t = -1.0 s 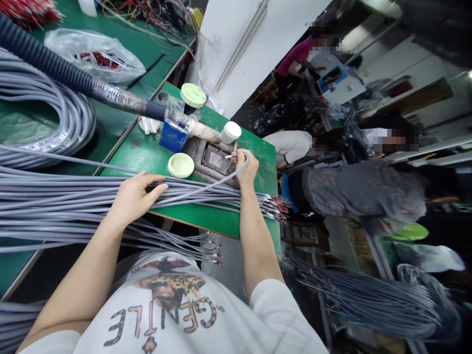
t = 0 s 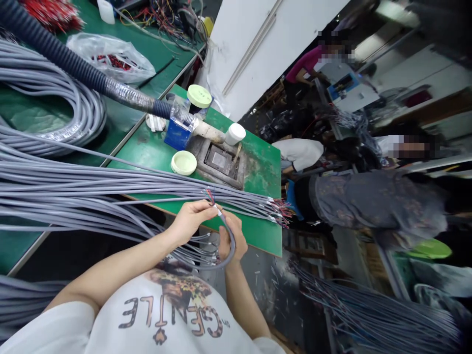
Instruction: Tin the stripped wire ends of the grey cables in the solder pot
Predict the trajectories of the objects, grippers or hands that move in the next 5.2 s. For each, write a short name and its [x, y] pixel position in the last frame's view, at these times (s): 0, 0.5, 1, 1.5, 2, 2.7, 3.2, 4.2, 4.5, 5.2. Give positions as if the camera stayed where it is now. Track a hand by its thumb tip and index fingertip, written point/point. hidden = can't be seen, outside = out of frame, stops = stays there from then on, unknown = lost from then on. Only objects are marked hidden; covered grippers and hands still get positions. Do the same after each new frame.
grey cable with stripped wire ends: [232, 246] [225, 253] [221, 251] [215, 254] [212, 249] [211, 242] [215, 220] [219, 205] [224, 202] [224, 203]
left hand: [220, 210]/[220, 212] [224, 224]/[220, 231] [219, 223]/[218, 223] [215, 218]/[202, 226] [207, 207]/[201, 205] [197, 201]/[195, 200] [191, 191]/[189, 181] [180, 186]/[181, 182] stops
right hand: [224, 228]/[224, 217] [222, 228]/[214, 233] [221, 227]/[207, 240] [212, 232]/[201, 245] [206, 219]/[196, 229] [203, 210]/[194, 209] [203, 178]/[206, 192] [215, 153]/[215, 162] [231, 159]/[228, 165] [228, 160]/[226, 166]

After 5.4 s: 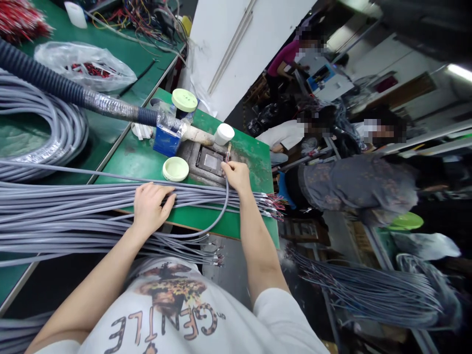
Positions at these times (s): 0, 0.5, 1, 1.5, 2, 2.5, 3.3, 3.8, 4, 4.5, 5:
grey cable with stripped wire ends: [223, 208] [232, 252] [231, 273] [226, 262] [224, 256] [236, 268] hidden hidden hidden hidden hidden
grey cable with stripped wire ends: hidden hidden hidden hidden hidden hidden [237, 223] [227, 241] [222, 245] [236, 260] [233, 249]
left hand: [174, 196]/[176, 191] [208, 224]/[211, 220] [223, 241]/[221, 240] [222, 231]/[216, 235] [220, 226]/[214, 229] [219, 232]/[216, 233] [213, 229]/[217, 227] [227, 220]/[224, 216] [225, 216]/[217, 218] [230, 229]/[226, 226] [237, 220]/[230, 222]
right hand: [223, 163]/[223, 174] [228, 220]/[219, 234] [220, 244]/[215, 255] [222, 235]/[210, 247] [222, 231]/[215, 245] [244, 245]/[232, 254] [279, 212]/[265, 203] [223, 249]/[215, 247] [218, 253]/[211, 253] [228, 242]/[216, 251] [234, 243]/[224, 255]

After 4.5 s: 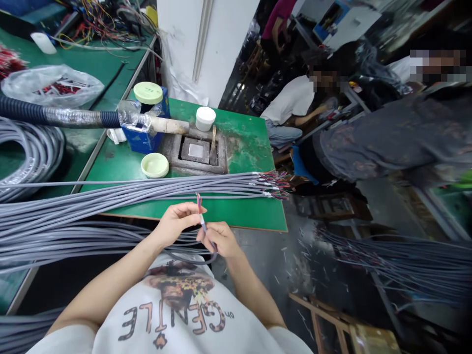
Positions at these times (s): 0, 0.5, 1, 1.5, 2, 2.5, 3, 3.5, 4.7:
grey cable with stripped wire ends: [214, 248] [211, 237] [209, 238] [216, 227] [216, 227] [207, 204] [206, 203] [201, 201] [219, 191]
left hand: [202, 217]/[201, 214] [205, 206]/[203, 209] [202, 207]/[200, 211] [195, 210]/[192, 212] [183, 205]/[183, 204] [162, 195]/[162, 189] stops
right hand: [205, 230]/[197, 241] [214, 230]/[211, 244] [200, 226]/[202, 217] [202, 212]/[197, 210] [195, 190]/[193, 196] [163, 155]/[172, 163] [160, 160]/[163, 163] [155, 163]/[159, 167] [202, 146]/[203, 149]

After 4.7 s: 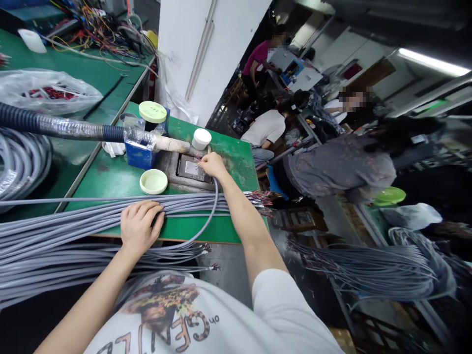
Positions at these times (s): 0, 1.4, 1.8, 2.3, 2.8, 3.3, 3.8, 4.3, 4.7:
grey cable with stripped wire ends: [214, 208] [201, 217] [213, 209] [214, 206] [218, 207] [216, 249] [196, 253] [204, 241] [207, 248]
left hand: [162, 213]/[162, 208] [160, 214]/[162, 209] [160, 215]/[162, 208] [161, 214]/[163, 208] [160, 213]/[162, 209] [199, 216]/[197, 211] [193, 222]/[194, 228] [200, 225]/[201, 223] [205, 233]/[209, 234]
right hand: [200, 164]/[200, 167] [155, 178]/[160, 183] [185, 164]/[190, 172] [200, 166]/[199, 168] [201, 165]/[204, 173] [198, 213]/[198, 222] [192, 242]/[183, 247] [206, 224]/[204, 227] [204, 220]/[196, 216]

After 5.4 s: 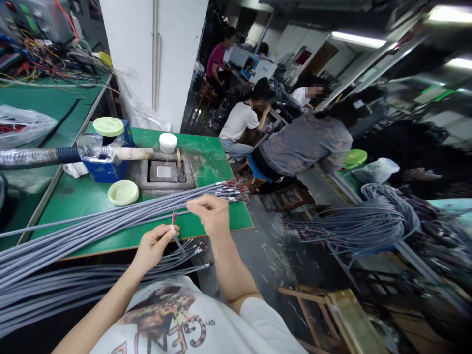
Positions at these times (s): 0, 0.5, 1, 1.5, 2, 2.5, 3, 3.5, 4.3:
grey cable with stripped wire ends: [180, 246] [177, 248] [171, 245] [170, 241] [174, 249] [180, 255] [176, 259] [186, 231] [159, 207]
left hand: [177, 230]/[179, 231] [170, 230]/[176, 236] [159, 226]/[167, 224] [163, 226]/[168, 227] [147, 216]/[151, 213] [146, 216]/[145, 210] [140, 217]/[145, 209] [140, 222]/[141, 212] [134, 235]/[138, 228]
right hand: [184, 205]/[184, 209] [167, 223]/[163, 217] [164, 218]/[161, 216] [161, 216]/[159, 216] [164, 230]/[150, 229] [158, 244]/[149, 237] [153, 249]/[145, 242] [157, 208]/[149, 203] [115, 170]/[118, 174]

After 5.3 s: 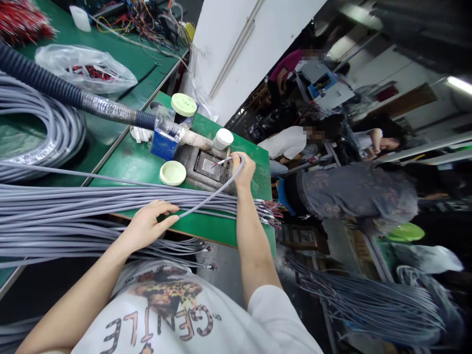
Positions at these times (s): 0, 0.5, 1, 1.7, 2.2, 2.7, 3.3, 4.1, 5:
grey cable with stripped wire ends: [215, 194] [215, 193] [224, 249] [227, 245] [224, 246] [223, 249] [237, 236] [225, 211] [241, 250]
left hand: [177, 218]/[181, 211] [178, 217]/[180, 211] [203, 212]/[207, 216] [215, 222]/[211, 222] [214, 219]/[211, 221] [213, 217]/[207, 220] [203, 212]/[203, 212] [200, 213]/[201, 214] [204, 216]/[205, 217]
right hand: [235, 153]/[230, 156] [232, 153]/[227, 157] [216, 235]/[207, 227] [214, 238]/[209, 244] [210, 239]/[208, 249] [213, 226]/[207, 220] [232, 188]/[231, 195] [215, 166]/[217, 169] [232, 207]/[232, 220]

